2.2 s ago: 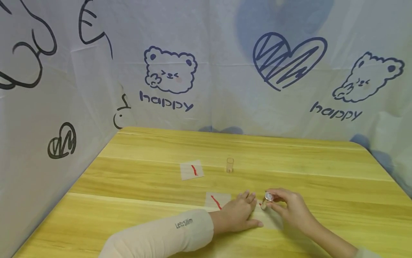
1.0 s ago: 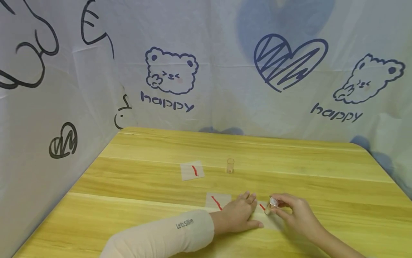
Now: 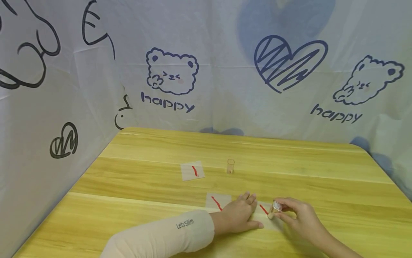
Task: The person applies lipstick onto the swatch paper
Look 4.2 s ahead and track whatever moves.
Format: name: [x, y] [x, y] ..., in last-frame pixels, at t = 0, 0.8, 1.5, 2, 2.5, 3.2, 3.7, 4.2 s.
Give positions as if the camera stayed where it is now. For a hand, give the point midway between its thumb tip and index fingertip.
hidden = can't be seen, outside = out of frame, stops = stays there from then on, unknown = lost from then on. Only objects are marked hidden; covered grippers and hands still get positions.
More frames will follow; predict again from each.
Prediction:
red lipstick in gold tube: [274, 210] [278, 213] [280, 215] [282, 218] [285, 217] [284, 198] [280, 189] [269, 181]
right hand: [270, 204] [272, 207] [275, 210] [277, 212] [279, 210] [279, 193] [278, 187] [267, 178]

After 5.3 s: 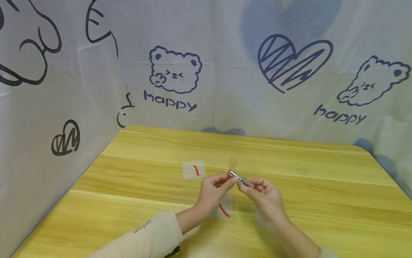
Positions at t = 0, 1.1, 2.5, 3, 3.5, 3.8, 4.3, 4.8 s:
red lipstick in gold tube: [241, 180] [234, 185] [232, 185] stops
right hand: [240, 182] [231, 187] [227, 190] stops

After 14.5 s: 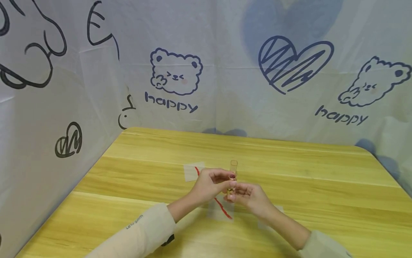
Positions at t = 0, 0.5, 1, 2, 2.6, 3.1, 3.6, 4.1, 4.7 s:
red lipstick in gold tube: [231, 186] [231, 184] [232, 184] [241, 180] [248, 176] stops
clear lipstick cap: [234, 167] [234, 167] [234, 167] [234, 167] [234, 167] [234, 167] [234, 166] [234, 166] [232, 157]
left hand: [232, 177] [232, 176] [233, 175] [232, 165] [232, 155] [232, 159] [233, 165] [232, 165] [230, 157]
right hand: [225, 188] [227, 186] [228, 185] [236, 183] [242, 179] stops

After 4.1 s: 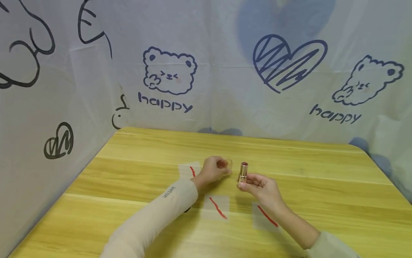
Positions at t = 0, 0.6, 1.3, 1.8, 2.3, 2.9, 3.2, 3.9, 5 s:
red lipstick in gold tube: [243, 175] [243, 173] [244, 171] [243, 172] [241, 172] [233, 181] [232, 186] [228, 189] [228, 190]
clear lipstick cap: [229, 166] [226, 157] [223, 161] [219, 170] [215, 173] [211, 180] [211, 183] [216, 188] [217, 189]
left hand: [227, 165] [225, 157] [221, 161] [219, 171] [214, 173] [209, 178] [210, 180] [215, 184] [218, 184]
right hand: [237, 178] [237, 176] [238, 174] [237, 175] [238, 177] [234, 180] [233, 182] [230, 185] [229, 186]

